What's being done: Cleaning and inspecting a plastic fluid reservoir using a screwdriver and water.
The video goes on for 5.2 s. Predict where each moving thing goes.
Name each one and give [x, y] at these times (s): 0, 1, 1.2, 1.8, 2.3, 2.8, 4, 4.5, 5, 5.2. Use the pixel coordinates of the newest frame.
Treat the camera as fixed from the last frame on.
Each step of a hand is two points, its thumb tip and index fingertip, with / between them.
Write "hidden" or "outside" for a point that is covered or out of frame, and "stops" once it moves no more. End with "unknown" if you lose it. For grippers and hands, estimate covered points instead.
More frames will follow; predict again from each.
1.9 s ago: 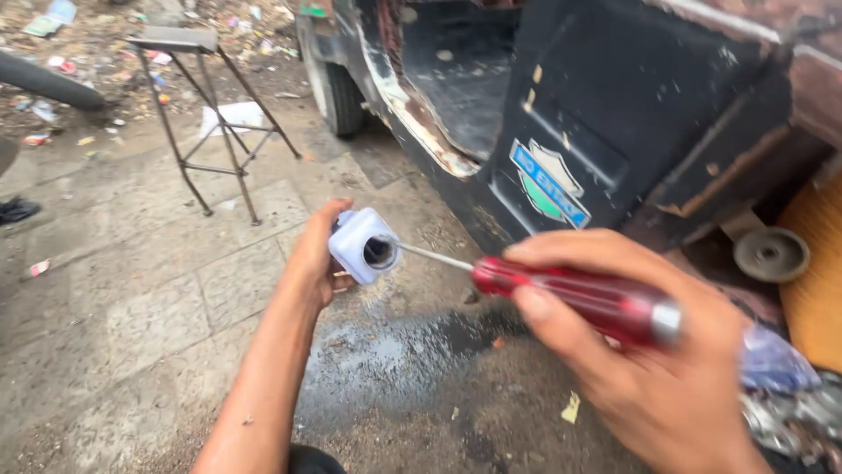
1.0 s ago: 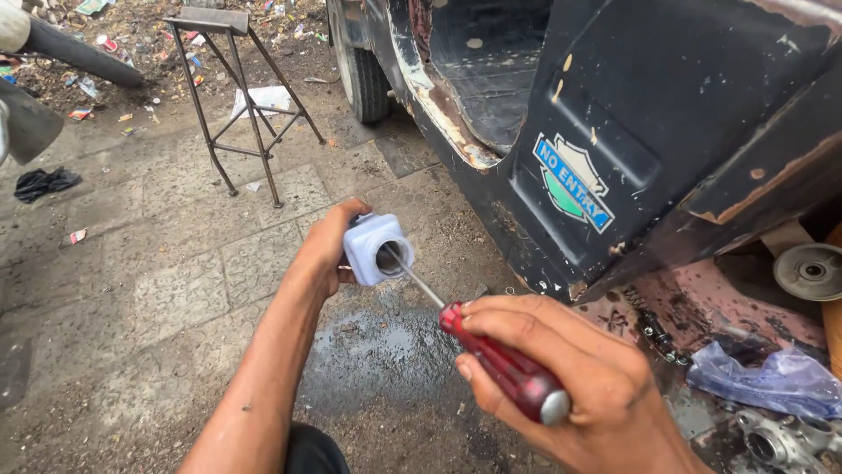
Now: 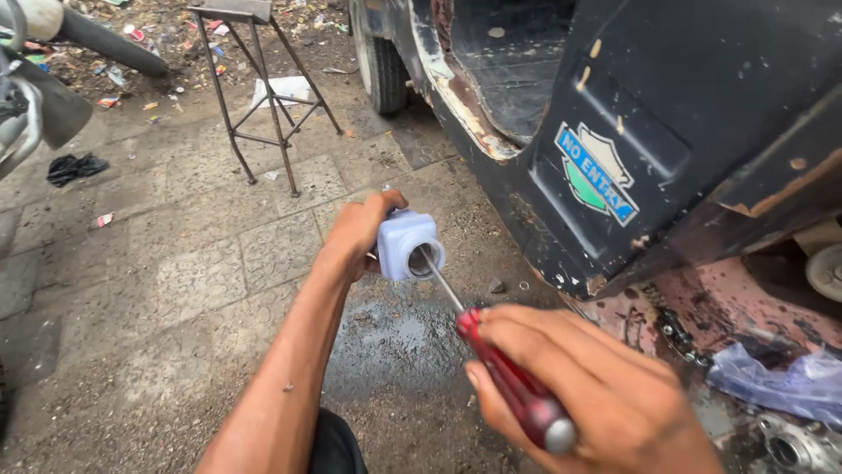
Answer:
translucent white plastic fluid reservoir: [407, 245] [395, 234] [397, 242] [394, 236] [391, 233] [390, 234] [373, 199] [371, 197] [364, 193] [366, 190]
red-handled screwdriver: [479, 333] [528, 344] [525, 344] [550, 354] [540, 354] [498, 336] [513, 364] [509, 322] [523, 322] [522, 315]
left hand: [394, 200]/[397, 221] [381, 187]/[385, 212] [387, 194]/[385, 214] [376, 190]/[370, 210] [376, 189]/[376, 210] [380, 190]/[389, 210] [348, 159]/[369, 171] [341, 158]/[381, 164] [331, 153]/[371, 154] [333, 152]/[366, 154]
right hand: [477, 377]/[489, 325] [558, 407]/[550, 345] [540, 398]/[536, 335] [568, 401]/[566, 341] [565, 433]/[551, 355] [500, 392]/[506, 330] [542, 463]/[541, 388] [519, 367]/[534, 322] [549, 375]/[565, 324] [548, 374]/[555, 318]

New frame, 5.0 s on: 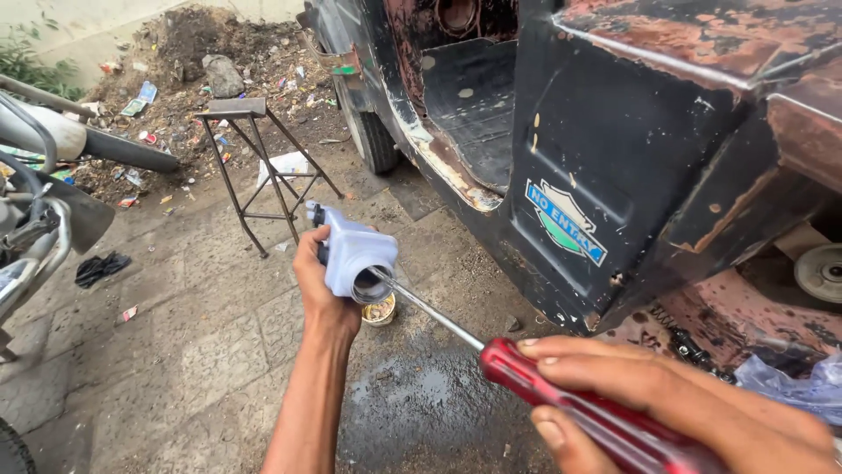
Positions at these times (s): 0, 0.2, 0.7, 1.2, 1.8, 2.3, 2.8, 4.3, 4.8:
translucent white plastic fluid reservoir: [358, 258] [360, 254] [361, 253] [386, 282] [395, 296] [379, 276] [376, 272] [344, 260] [362, 264]
red-handled screwdriver: [509, 365] [504, 359] [498, 378] [506, 384] [527, 415] [520, 405] [521, 372] [544, 402] [480, 386]
left hand: [322, 228]/[360, 221] [324, 226]/[355, 222] [320, 224]/[348, 226] [361, 235]/[371, 252] [376, 245]/[379, 267] [355, 231]/[365, 245] [347, 230]/[359, 243] [308, 228]/[342, 223] [326, 230]/[362, 229]
right hand: [540, 413]/[547, 361] [536, 413]/[534, 358] [513, 436]/[521, 380] [522, 443]/[516, 385] outside/[531, 407] [542, 471]/[540, 413] [544, 436]/[541, 367] outside/[580, 418] [502, 451]/[501, 398]

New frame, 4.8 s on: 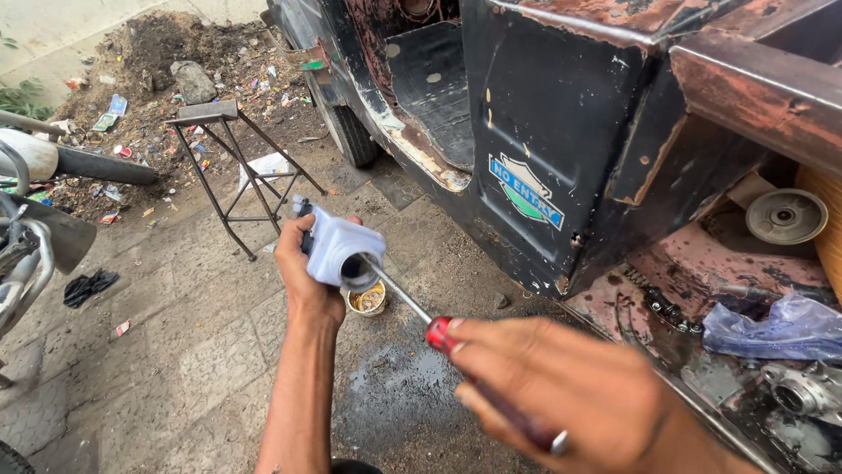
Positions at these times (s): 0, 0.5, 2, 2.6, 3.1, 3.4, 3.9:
translucent white plastic fluid reservoir: [343, 249] [337, 251] [359, 259] [365, 259] stops
red-handled screwdriver: [446, 337] [467, 338] [548, 326] [514, 356] [490, 331] [507, 351] [490, 330]
left hand: [304, 217]/[340, 215] [298, 220]/[339, 214] [338, 222]/[359, 235] [337, 220]/[349, 232] [352, 221]/[365, 235] stops
right hand: [470, 393]/[465, 345] [498, 402]/[482, 340] [581, 373]/[573, 316] [533, 412]/[521, 353] [519, 398]/[504, 329] [532, 417]/[516, 348] [515, 399]/[497, 340]

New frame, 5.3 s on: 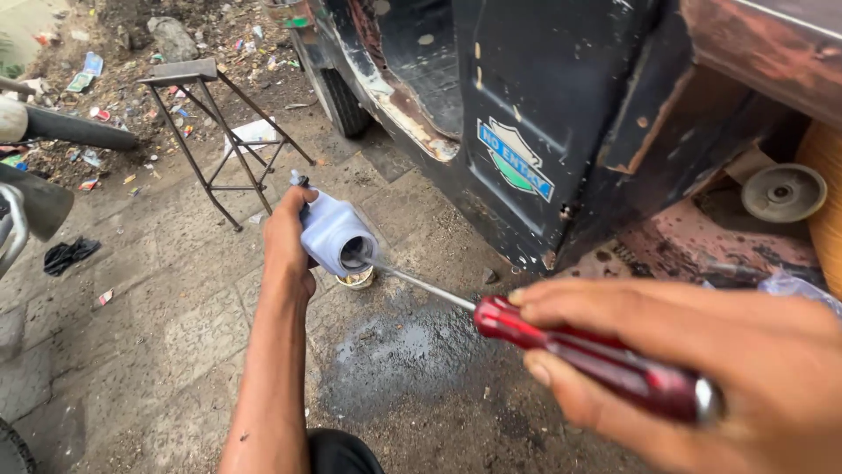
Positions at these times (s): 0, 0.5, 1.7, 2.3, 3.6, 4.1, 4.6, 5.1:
translucent white plastic fluid reservoir: [335, 233] [357, 244] [341, 238] [344, 231] [313, 235] [322, 232] [345, 249] [342, 251]
red-handled screwdriver: [505, 321] [459, 329] [472, 338] [469, 338] [445, 337] [448, 328] [446, 324] [437, 332]
left hand: [310, 192]/[322, 207] [337, 203]/[346, 209] [318, 197]/[341, 203] [317, 194]/[348, 199] [280, 196]/[316, 186] [295, 194]/[326, 191] [330, 206]/[342, 217] [336, 208]/[350, 223]
right hand: [536, 377]/[515, 308] [486, 390]/[467, 335] [507, 398]/[487, 337] [495, 390]/[481, 340] [481, 404]/[453, 344] [491, 397]/[462, 340] [475, 383]/[445, 330] [478, 401]/[444, 346]

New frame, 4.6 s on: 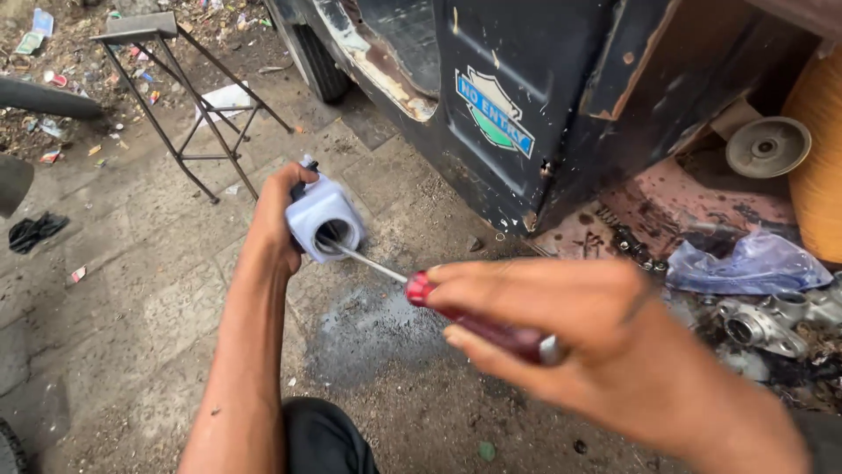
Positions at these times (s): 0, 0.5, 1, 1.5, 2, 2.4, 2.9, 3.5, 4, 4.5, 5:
translucent white plastic fluid reservoir: [324, 219] [321, 221] [326, 219] [331, 219] [321, 220] [320, 215] [304, 201] [289, 188] [315, 199] [325, 188] [320, 179]
red-handled screwdriver: [425, 291] [415, 299] [415, 301] [409, 301] [414, 300] [409, 293] [412, 302] [373, 284] [370, 266] [350, 270] [362, 276]
left hand: [305, 173]/[320, 186] [312, 175]/[328, 191] [316, 176]/[335, 193] [310, 175]/[319, 190] [307, 176]/[322, 192] [308, 176]/[337, 188] [283, 166]/[312, 166] [233, 144]/[273, 146] [271, 156]/[300, 170] [271, 164]/[315, 159] [271, 170]/[306, 156]
right hand: [456, 350]/[424, 297] [458, 368]/[422, 313] [459, 376]/[418, 312] [460, 362]/[425, 311] [473, 381]/[425, 323] [445, 365]/[415, 303] [428, 374]/[437, 311] [421, 348]/[387, 291] [428, 330]/[387, 276] [363, 322]/[355, 268] [372, 323]/[369, 280]

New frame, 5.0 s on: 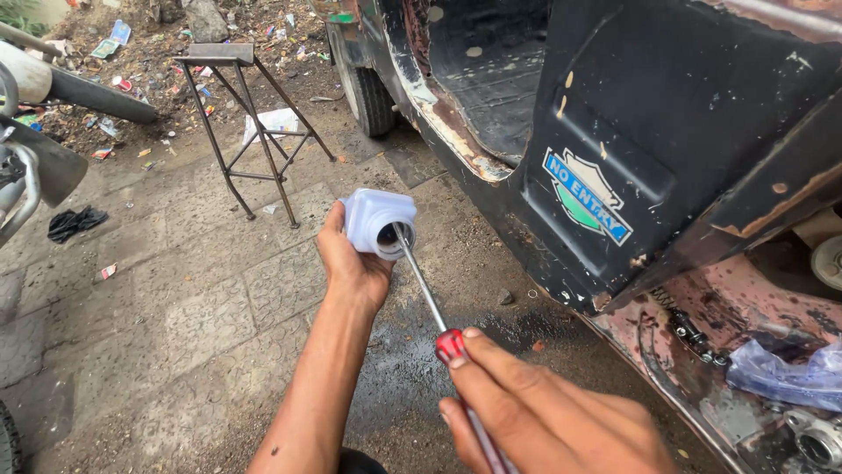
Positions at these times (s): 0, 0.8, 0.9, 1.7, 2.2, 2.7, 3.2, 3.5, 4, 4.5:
translucent white plastic fluid reservoir: [379, 221] [383, 227] [382, 225] [389, 233] [380, 231] [400, 236] [385, 230] [381, 232] [388, 237] [392, 242]
red-handled screwdriver: [453, 349] [513, 325] [530, 330] [567, 339] [549, 358] [534, 340] [511, 336] [511, 335] [500, 357] [525, 367]
left hand: [334, 208]/[368, 197] [342, 202]/[372, 199] [340, 201]/[371, 198] [352, 196]/[378, 200] [345, 198]/[372, 198] [366, 193]/[387, 203] [354, 200]/[379, 203] [346, 201]/[371, 201] [356, 195]/[376, 202] [372, 201]/[387, 213]
right hand: [457, 400]/[462, 355] [520, 368]/[522, 309] [540, 373]/[536, 315] [596, 394]/[572, 327] [573, 427]/[548, 348] [549, 403]/[531, 337] [523, 390]/[513, 335] [525, 394]/[512, 333] [529, 424]/[502, 365] [552, 436]/[524, 379]

